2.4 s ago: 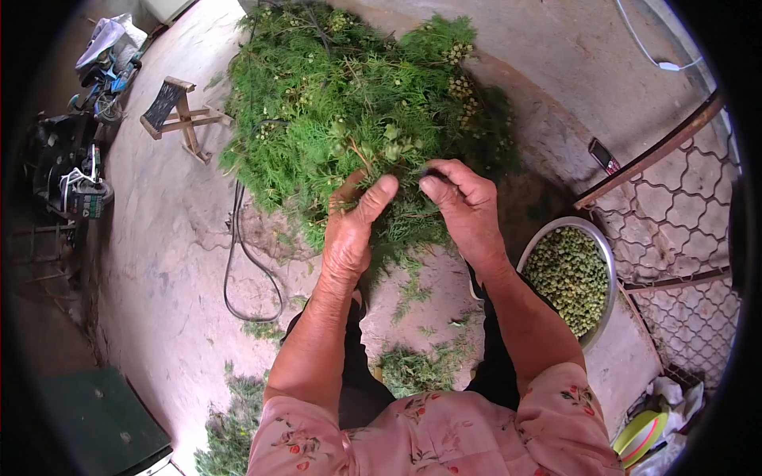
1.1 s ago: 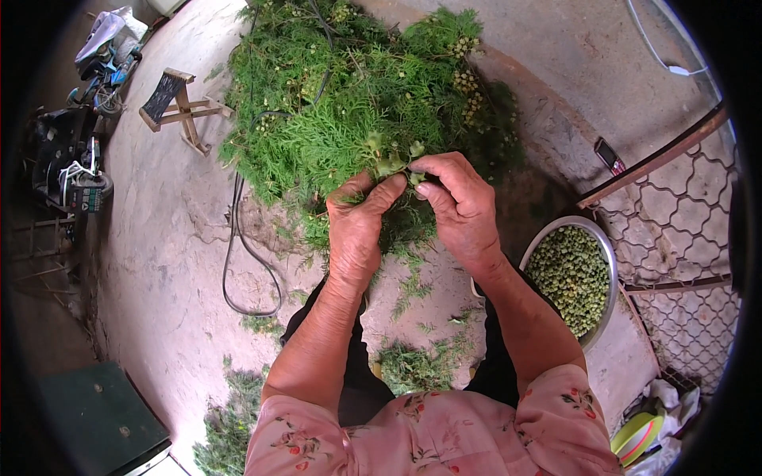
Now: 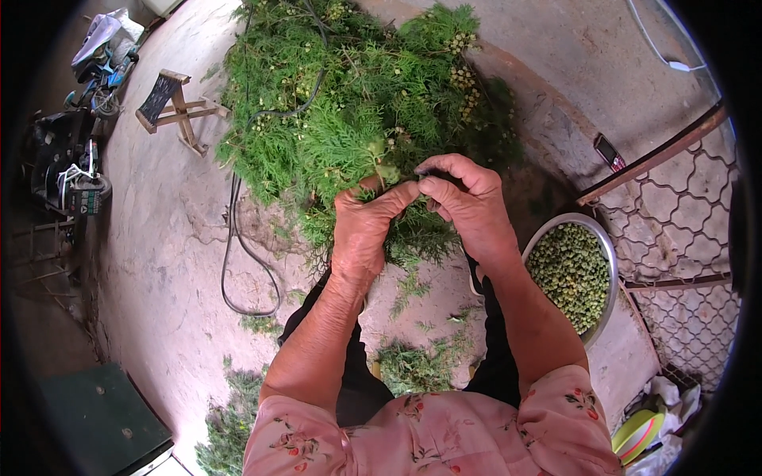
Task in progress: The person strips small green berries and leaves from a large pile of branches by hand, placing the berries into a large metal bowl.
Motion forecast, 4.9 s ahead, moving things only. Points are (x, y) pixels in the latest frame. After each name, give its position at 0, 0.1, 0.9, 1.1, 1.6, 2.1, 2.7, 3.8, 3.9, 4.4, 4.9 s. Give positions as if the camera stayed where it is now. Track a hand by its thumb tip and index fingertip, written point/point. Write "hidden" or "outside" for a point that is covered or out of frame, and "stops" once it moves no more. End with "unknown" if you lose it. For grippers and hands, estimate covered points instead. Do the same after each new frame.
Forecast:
green cypress sprig with berries: (379, 176) (378, 177) (378, 177) (381, 177) (390, 174) (398, 178) (404, 171) (412, 182) (415, 182) (415, 189) (419, 194)
left hand: (414, 188)/(410, 179) (414, 188)/(410, 181) (403, 184)/(393, 183) (404, 178)/(396, 180) (424, 202)/(422, 201) (418, 195)/(417, 192) (415, 188)/(411, 190) (424, 195)/(413, 197) (426, 197)/(415, 197) (422, 194)/(419, 207) (404, 187)/(414, 192)
right hand: (426, 179)/(421, 173) (426, 179)/(421, 176) (419, 194)/(419, 183) (444, 174)/(437, 170) (425, 189)/(424, 171) (436, 180)/(430, 181) (432, 180)/(431, 178) (429, 181)/(429, 178) (427, 181)/(429, 177) (440, 181)/(429, 172) (445, 176)/(433, 171)

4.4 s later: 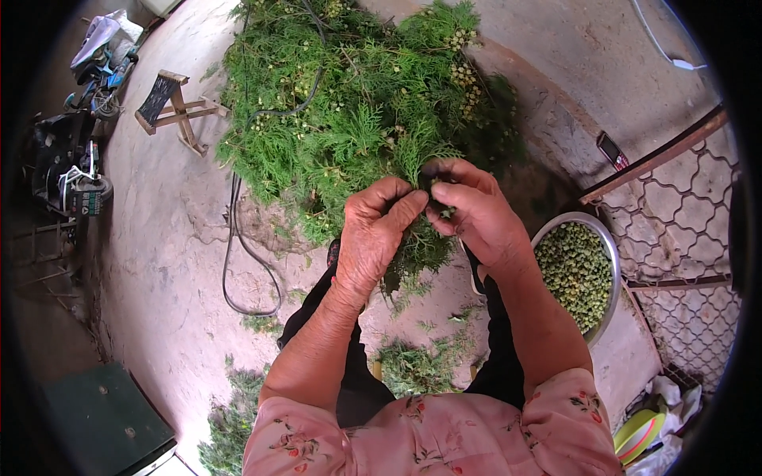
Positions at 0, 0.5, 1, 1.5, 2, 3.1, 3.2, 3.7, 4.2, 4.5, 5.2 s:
green cypress sprig with berries: (414, 190) (418, 197) (404, 198) (390, 211) (404, 228) (357, 385) (343, 378) (343, 389) (368, 395) (384, 398) (406, 371)
left hand: (421, 197)/(418, 210) (402, 189)/(413, 194) (367, 177)/(382, 169) (335, 168)/(353, 176) (346, 190)/(355, 204) (330, 376)/(336, 375) (330, 380)/(327, 380) (374, 420)/(362, 401) (381, 410)/(377, 397) (377, 395)/(376, 388) (415, 381)/(409, 375)
right hand: (439, 182)/(428, 173) (445, 177)/(433, 172) (445, 178)/(439, 180) (459, 171)/(448, 179) (631, 226)/(621, 224) (405, 402)/(395, 384) (391, 388)/(382, 369) (361, 389)/(352, 360) (381, 388)/(373, 372) (423, 383)/(415, 379) (421, 386)/(425, 363)

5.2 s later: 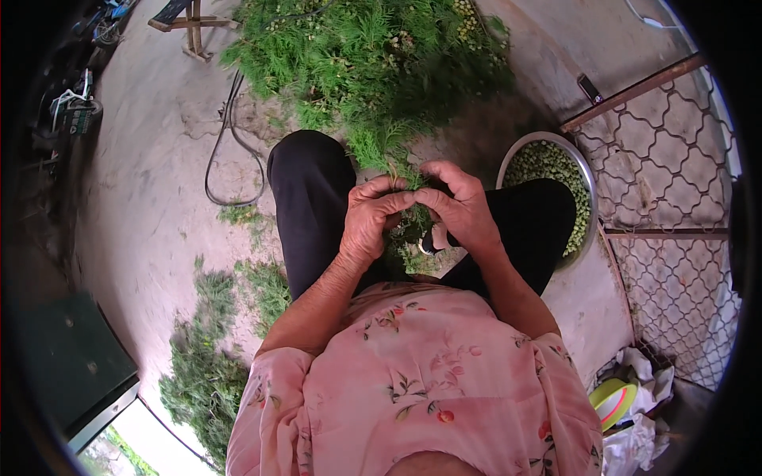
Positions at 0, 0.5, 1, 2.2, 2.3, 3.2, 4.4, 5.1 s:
green cypress sprig with berries: (402, 181) (410, 184) (413, 191) (413, 191) (413, 191) (417, 194) (422, 161) (420, 185)
left hand: (412, 195)/(404, 191) (415, 192)/(415, 187) (418, 184)/(415, 181) (397, 166)/(392, 178) (391, 162)/(387, 177) (391, 154)/(396, 167) (428, 180)/(416, 159) (405, 163)/(407, 166)
right hand: (419, 195)/(422, 174) (427, 180)/(420, 177) (433, 172)/(429, 177) (491, 160)/(485, 155) (521, 156)/(516, 149) (444, 180)/(442, 174) (450, 153)/(439, 160) (447, 176)/(454, 166)

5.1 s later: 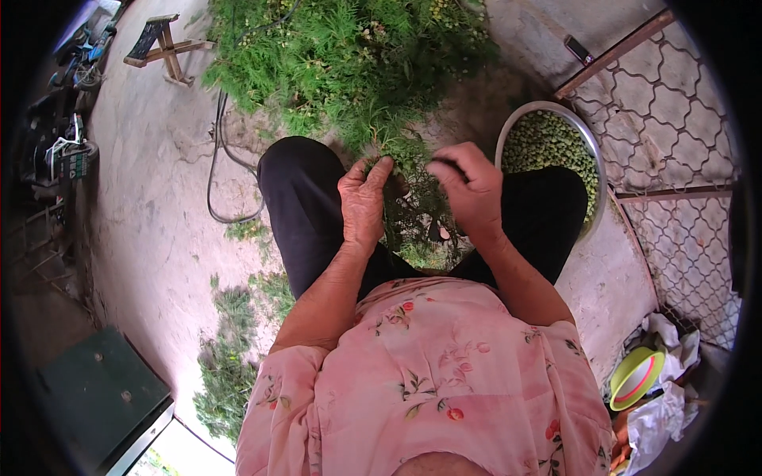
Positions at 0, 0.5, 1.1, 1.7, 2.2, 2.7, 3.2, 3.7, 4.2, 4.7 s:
green cypress sprig with berries: (407, 181) (411, 196) (414, 194) (414, 196) (416, 196) (412, 197) (410, 199) (409, 197) (401, 192) (405, 167)
left hand: (388, 160)/(391, 162) (396, 166)/(397, 166) (408, 175)/(410, 173) (401, 171)/(404, 171) (405, 172)/(406, 173) (404, 168)/(403, 172) (375, 162)/(373, 175) (372, 155)/(374, 172) (360, 145)/(371, 149) (370, 146)/(392, 147)
right hand: (432, 167)/(439, 155) (418, 176)/(418, 159) (427, 162)/(423, 169) (435, 158)/(424, 164) (429, 160)/(419, 169) (417, 171)/(411, 170) (581, 151)/(585, 137) (425, 172)/(421, 150) (430, 200)/(426, 177) (429, 156)/(428, 154)

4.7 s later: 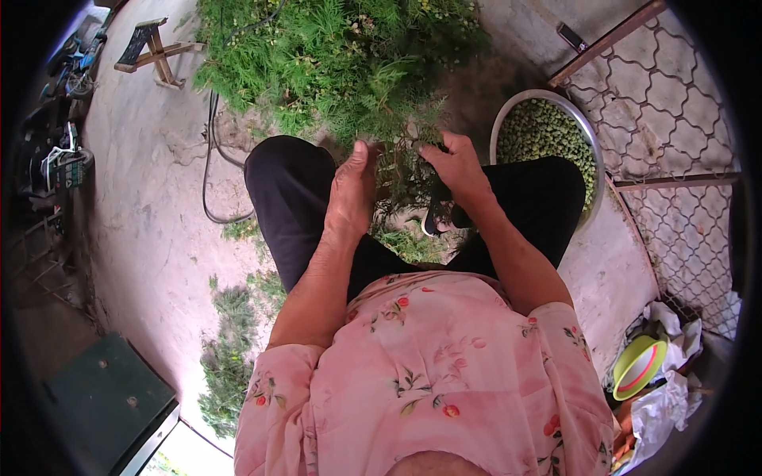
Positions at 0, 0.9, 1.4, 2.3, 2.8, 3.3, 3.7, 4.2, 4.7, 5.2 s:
green cypress sprig with berries: (395, 161) (389, 163) (380, 156) (388, 168) (394, 170) (395, 170) (389, 166) (395, 179) stops
left hand: (359, 141)/(382, 141) (380, 158)/(376, 150) (364, 152)/(359, 149) (390, 167)/(387, 161) (384, 165)/(381, 162) (389, 171)/(392, 163) (394, 175)/(394, 163) (390, 169)/(387, 174) (385, 162)/(379, 166) (389, 166)/(387, 174)
right hand: (420, 149)/(419, 147) (403, 168)/(405, 166) (406, 160)/(402, 147) (400, 165)/(401, 147) (447, 138)/(438, 132) (417, 159)/(405, 144) (414, 153)/(406, 147) (408, 157)/(400, 151) (403, 166)/(398, 154) (419, 158)/(413, 150)

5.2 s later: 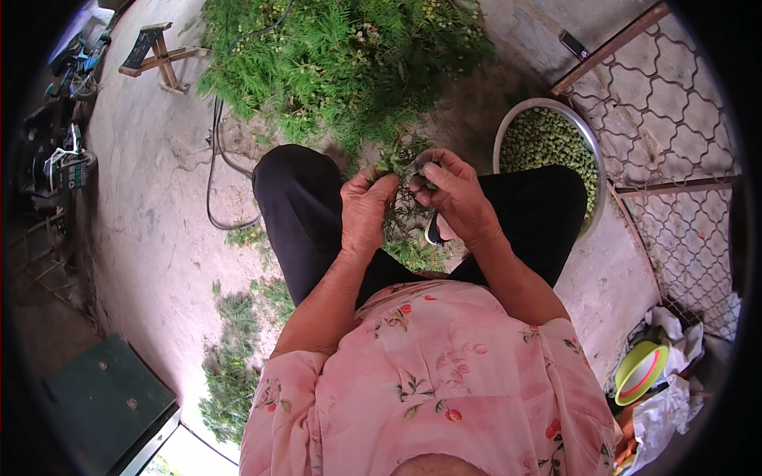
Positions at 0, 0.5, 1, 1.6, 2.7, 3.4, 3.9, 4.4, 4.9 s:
green cypress sprig with berries: (399, 190) (401, 190) (403, 189) (407, 191) (411, 191) (423, 192) (423, 182) (420, 185) (414, 178)
left hand: (395, 177)/(393, 184) (400, 187)/(399, 186) (403, 184)/(404, 182) (401, 188)/(405, 182) (400, 180)/(403, 175) (406, 184)/(408, 178) (385, 172)/(385, 170) (372, 164)/(366, 174) (359, 158)/(369, 157)
right hand: (425, 169)/(418, 160) (414, 173)/(406, 167) (417, 178)/(411, 172) (423, 180)/(410, 167) (444, 165)/(439, 149) (476, 148)/(470, 148) (611, 157)/(610, 145) (561, 152)/(563, 141) (420, 165)/(418, 165)

